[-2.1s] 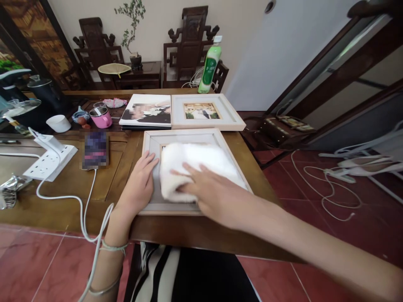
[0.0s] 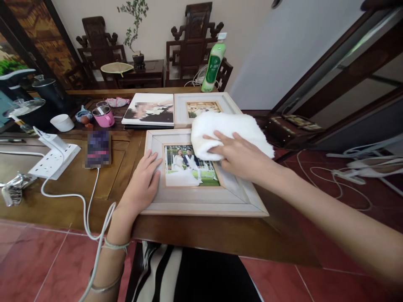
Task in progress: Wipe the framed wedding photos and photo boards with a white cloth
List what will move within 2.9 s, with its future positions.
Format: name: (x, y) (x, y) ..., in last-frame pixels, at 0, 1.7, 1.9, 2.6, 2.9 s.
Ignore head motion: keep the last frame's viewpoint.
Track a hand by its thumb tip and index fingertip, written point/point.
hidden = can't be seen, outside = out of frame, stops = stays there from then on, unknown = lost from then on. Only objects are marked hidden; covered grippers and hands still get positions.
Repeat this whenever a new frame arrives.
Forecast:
white fluffy cloth: (230, 136) (244, 168) (236, 159) (282, 193) (306, 202)
framed garden wedding photo: (194, 168) (194, 168) (196, 162) (174, 129) (228, 74)
left hand: (159, 171)/(163, 160) (156, 169)/(157, 151) (154, 165)/(145, 143) (120, 157)/(133, 161) (146, 106)/(158, 112)
right hand: (228, 159)/(204, 155) (266, 199)/(243, 205) (261, 195)/(233, 195) (293, 223)/(294, 245) unknown

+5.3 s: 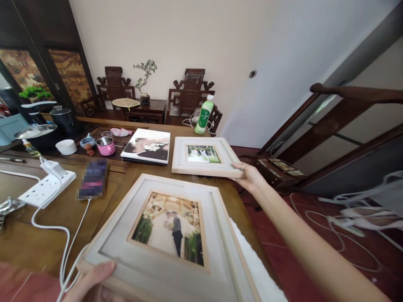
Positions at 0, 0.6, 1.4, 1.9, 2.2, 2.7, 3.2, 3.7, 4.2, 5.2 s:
white fluffy cloth: (259, 268) (259, 268) (284, 288) (271, 235) (255, 224) (245, 205) (238, 199) (235, 187) (266, 285) outside
framed garden wedding photo: (204, 155) (197, 150) stops
framed golden-toned wedding photo: hidden (167, 219) (149, 213) (182, 222) (185, 220) (192, 223) (187, 222) (185, 219) stops
right hand: (234, 156)/(230, 158) (225, 150)/(223, 151) outside (302, 258)/(293, 265) (302, 257)/(274, 252) (277, 235)/(240, 225) (262, 229)/(227, 212) (241, 209)/(212, 193) outside outside

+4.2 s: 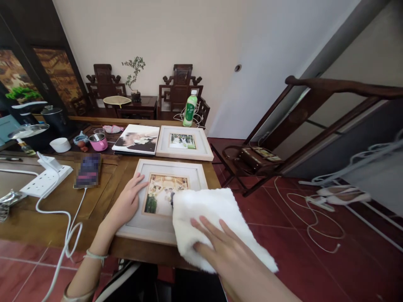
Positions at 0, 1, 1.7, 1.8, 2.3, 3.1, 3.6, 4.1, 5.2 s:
white fluffy cloth: (214, 226) (206, 237) (205, 196) (209, 225) (198, 167) (198, 222) (197, 178) (192, 205) (193, 172)
right hand: (219, 254)/(189, 245) (220, 279)/(181, 262) (203, 222)/(180, 209) (211, 256)/(182, 240) (209, 185)/(185, 171) (212, 264)/(171, 242) (198, 200)/(177, 188) (202, 235)/(170, 218) (190, 189)/(176, 178)

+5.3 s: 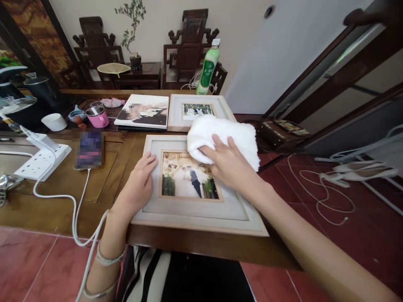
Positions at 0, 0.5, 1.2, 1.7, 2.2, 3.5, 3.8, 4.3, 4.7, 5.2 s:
white fluffy cloth: (224, 142) (242, 238) (166, 138) (242, 145) (248, 211) (222, 148) (223, 158) (232, 197) (220, 144) (238, 223)
right hand: (218, 162)/(198, 149) (245, 273)/(193, 257) (174, 155)/(150, 152) (249, 164)/(219, 165) (268, 247)/(222, 237) (215, 169)/(198, 155) (216, 178)/(196, 168) (253, 231)/(211, 219) (215, 163)/(199, 153) (264, 262)/(208, 245)

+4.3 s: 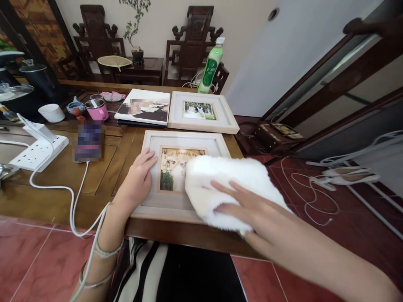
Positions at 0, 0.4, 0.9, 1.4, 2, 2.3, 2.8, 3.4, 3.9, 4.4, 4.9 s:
white fluffy cloth: (232, 191) (222, 140) (237, 216) (216, 140) (212, 199) (211, 147) (220, 206) (195, 144) (196, 181) (185, 146) (188, 181)
left hand: (147, 169)/(159, 158) (147, 169)/(159, 158) (146, 169)/(160, 158) (147, 169)/(160, 158) (151, 166)/(160, 156) (146, 170)/(160, 158) (146, 169)/(160, 157) (147, 169)/(160, 157) (149, 165)/(160, 156) (158, 162)/(157, 143) (155, 161)/(157, 149)
right hand: (250, 224)/(210, 212) (216, 159)/(201, 150) (259, 251)/(207, 236) (207, 159)/(193, 150) (233, 233)/(186, 221) (204, 168)/(186, 158) (224, 240)/(182, 230) (194, 167)/(169, 159) (204, 208)/(169, 210) (178, 166)/(160, 161) (188, 211)/(161, 209)

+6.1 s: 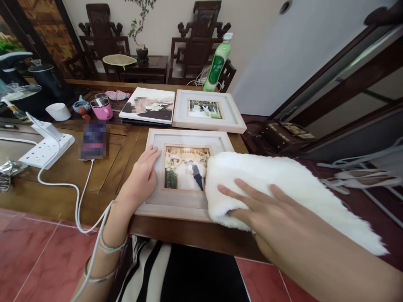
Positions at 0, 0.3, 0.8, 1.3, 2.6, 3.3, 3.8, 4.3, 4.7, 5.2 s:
white fluffy cloth: (277, 195) (223, 193) (281, 209) (253, 157) (249, 175) (189, 135) (239, 140) (266, 193) (238, 146) (247, 160)
left hand: (153, 168)/(164, 152) (150, 164)/(165, 148) (152, 165)/(165, 154) (152, 166)/(165, 155) (151, 169)/(163, 153) (153, 166)/(166, 157) (151, 168)/(165, 161) (151, 168)/(164, 157) stops
right hand: (257, 222)/(224, 218) (209, 221)/(183, 212) (260, 231)/(225, 220) (245, 177)/(219, 171) (233, 197)/(211, 188) (188, 153)/(167, 151) (239, 154)/(216, 161) (270, 220)/(232, 221) (237, 165)/(214, 158) (247, 179)/(217, 178)

